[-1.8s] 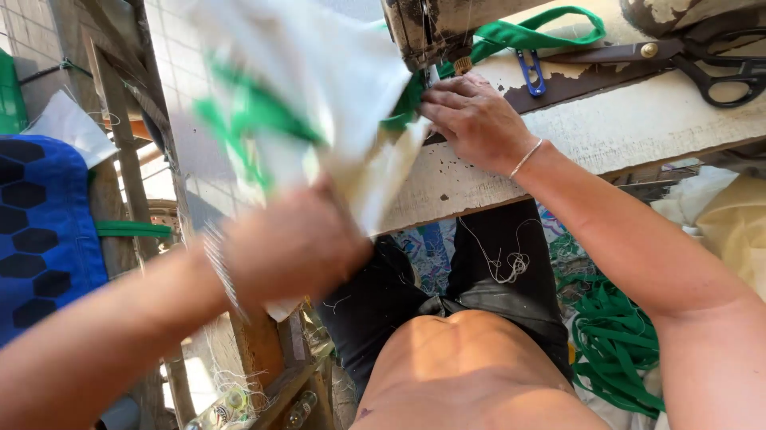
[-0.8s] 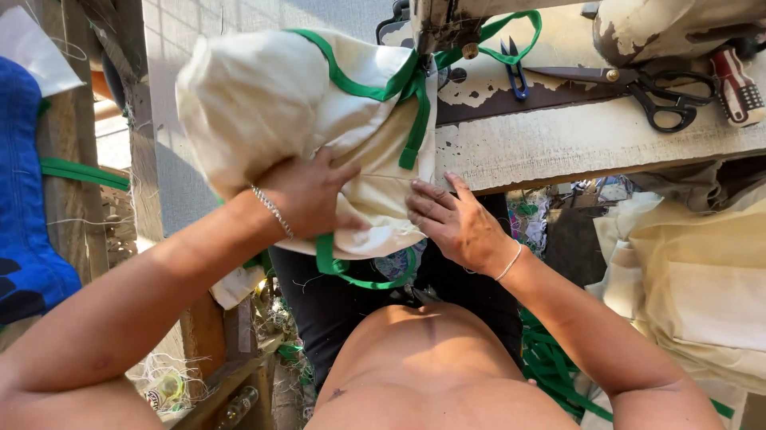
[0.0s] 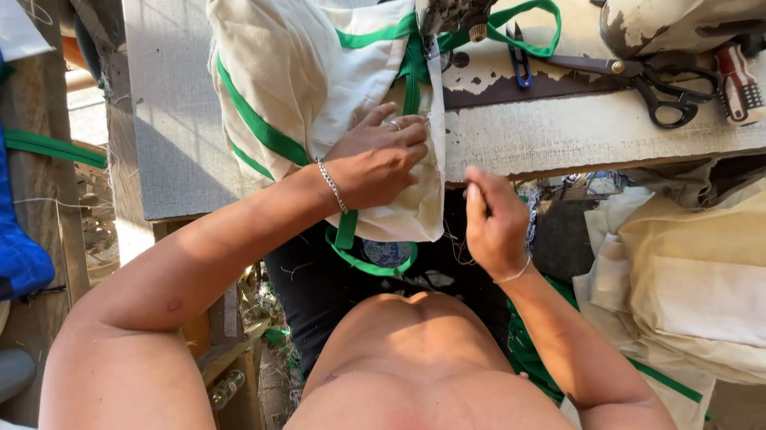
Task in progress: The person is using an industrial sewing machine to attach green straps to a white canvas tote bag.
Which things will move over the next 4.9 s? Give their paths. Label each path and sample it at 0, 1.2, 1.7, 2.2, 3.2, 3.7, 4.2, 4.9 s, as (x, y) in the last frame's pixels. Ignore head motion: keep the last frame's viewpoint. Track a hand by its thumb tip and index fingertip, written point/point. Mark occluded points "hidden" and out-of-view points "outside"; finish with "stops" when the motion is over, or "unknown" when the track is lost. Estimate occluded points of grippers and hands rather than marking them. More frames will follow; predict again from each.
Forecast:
white canvas tote bag with green straps: (326, 113) (329, 113) (326, 114) (326, 117) (328, 98) (336, 107) (332, 99) (331, 116)
left hand: (414, 179)/(421, 147) (429, 170)/(431, 157) (440, 177)/(426, 168) (418, 177)/(412, 195) (418, 156)/(429, 125) (432, 154)/(438, 120) (430, 156)/(439, 123) (426, 154)/(435, 124)
right hand: (467, 187)/(461, 172) (458, 136)/(441, 121) (445, 127)/(440, 120) (415, 116)/(422, 111) (437, 183)/(413, 171) (443, 186)/(419, 174) (438, 184)/(416, 171) (429, 150)/(429, 121)

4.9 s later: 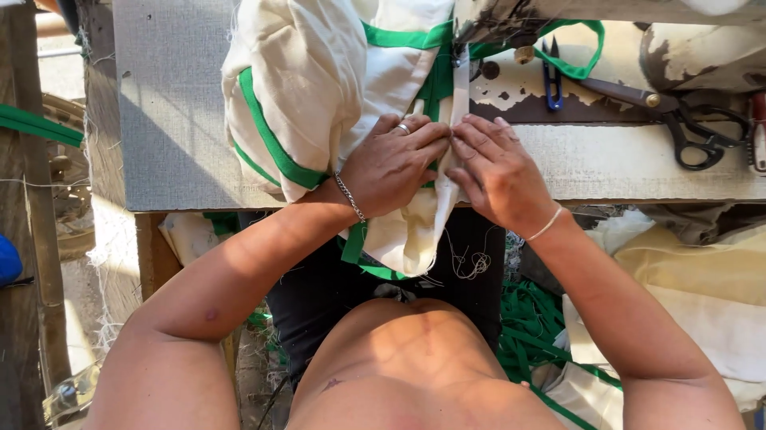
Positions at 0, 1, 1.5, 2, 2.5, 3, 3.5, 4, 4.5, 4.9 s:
white canvas tote bag with green straps: (341, 119) (342, 67) (350, 60) (362, 66) (317, 146) (332, 139) (326, 69) (351, 106) (342, 117) (353, 125)
left hand: (440, 171)/(454, 140) (436, 140)/(455, 102) (426, 108)/(434, 60) (363, 112)/(391, 60) (329, 369)/(306, 359) (342, 297)/(387, 252) (284, 174)/(349, 154) (240, 232)/(233, 201) (369, 130)/(371, 101) (431, 139)/(431, 142)
right hand: (445, 169)/(449, 138) (454, 145)/(454, 111) (461, 122)/(455, 92) (428, 201)/(421, 185) (416, 258)/(428, 221) (424, 259)/(439, 256) (343, 184)/(370, 195) (397, 250)/(393, 253) (419, 257)/(422, 261) (434, 267)/(430, 256)

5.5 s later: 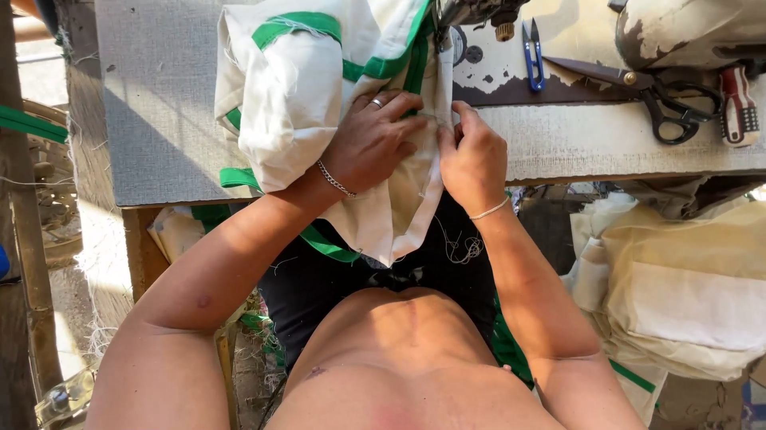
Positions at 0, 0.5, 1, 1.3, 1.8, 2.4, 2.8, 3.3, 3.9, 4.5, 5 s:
white canvas tote bag with green straps: (335, 113) (334, 107) (333, 101) (333, 96) (338, 100) (338, 105) (331, 103) (333, 102) (337, 106) (327, 111) (321, 112)
left hand: (419, 147)/(435, 121) (444, 109)/(432, 119) (443, 89)/(436, 72) (415, 70)/(422, 77) (443, 95)/(438, 78) (438, 118)/(429, 131) (468, 233)/(467, 231) (409, 79)/(423, 83) (419, 145)/(432, 124) (406, 165)/(420, 135) (396, 164)/(417, 149)
right hand: (446, 130)/(455, 106) (447, 128)/(450, 105) (447, 129)/(450, 105) (448, 130)/(453, 103) (450, 129)/(453, 107) (451, 133)/(456, 104) (449, 134)/(455, 105) (451, 133)/(454, 107) (450, 135)/(453, 107) (438, 132)/(428, 122) (430, 122)/(429, 122)

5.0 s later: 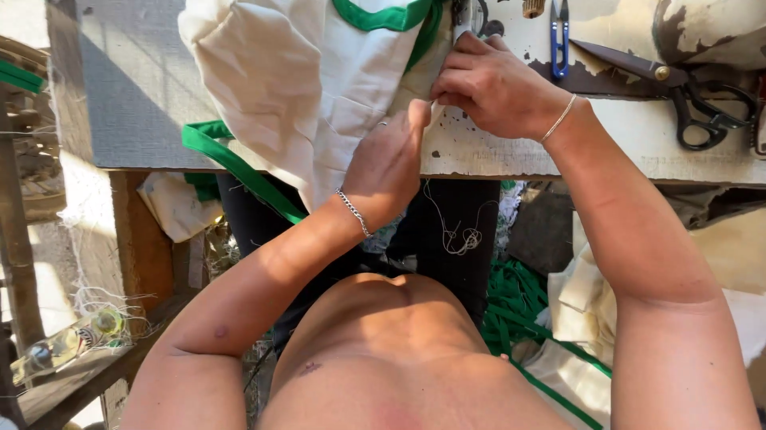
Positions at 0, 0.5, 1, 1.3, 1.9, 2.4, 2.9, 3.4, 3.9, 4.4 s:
white canvas tote bag with green straps: (321, 84) (330, 77) (348, 84) (343, 85) (342, 74) (347, 65) (347, 36) (352, 12) (357, 6) outside
left hand: (399, 149)/(422, 134) (420, 151)/(416, 129) (441, 131)/(455, 114) (430, 146)/(446, 119) (423, 151)/(441, 121) (422, 148)/(448, 117) (432, 104)/(456, 75) (444, 75)/(464, 41) (442, 58)/(464, 35) outside
right hand: (440, 105)/(438, 104) (429, 132)/(423, 120) (461, 136)/(445, 125) (455, 141)/(441, 127) (451, 139)/(444, 129) (454, 143)/(448, 132) (456, 107)/(455, 100) (465, 77)/(458, 64) (472, 59)/(465, 47) (467, 64)/(459, 44)

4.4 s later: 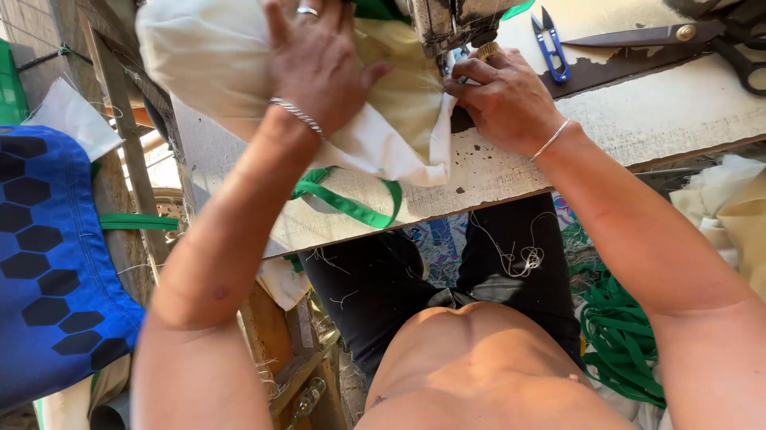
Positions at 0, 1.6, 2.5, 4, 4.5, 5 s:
white canvas tote bag with green straps: (311, 78) (257, 150) (324, 164) (323, 181) (325, 184) (326, 191)
left hand: (397, 61)/(344, 1) (302, 238)/(265, 247) (321, 155)/(301, 92) (512, 268)/(578, 267) (442, 150)/(443, 143) (441, 213)/(451, 169)
right hand: (455, 98)/(442, 85) outside (397, 277)/(414, 277) (445, 284)/(421, 274) (432, 300)/(413, 291) (440, 311)/(426, 301)

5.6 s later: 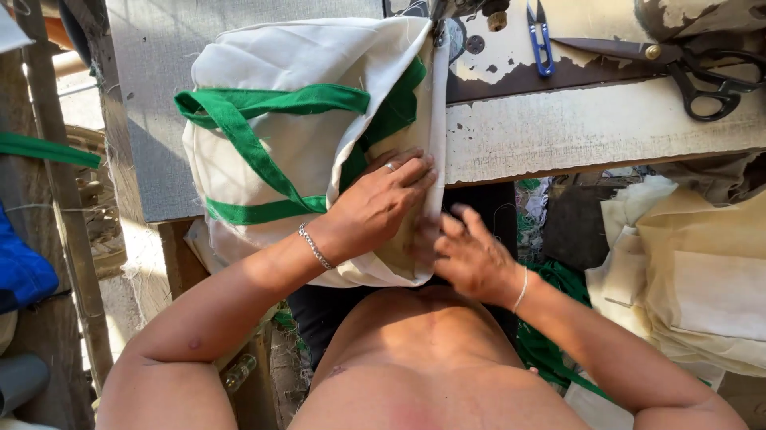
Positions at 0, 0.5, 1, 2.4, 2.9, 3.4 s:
white canvas tote bag with green straps: (314, 149) (323, 156) (327, 154) (341, 155) (337, 158) (327, 156)
left hand: (419, 191)/(439, 184) (378, 109)/(401, 48) (404, 156)/(415, 88) unknown
right hand: (428, 264)/(427, 262) (438, 252)/(414, 242) (445, 248)/(419, 245) (438, 251)/(415, 240) (397, 241)/(399, 182) (372, 256)/(385, 201)

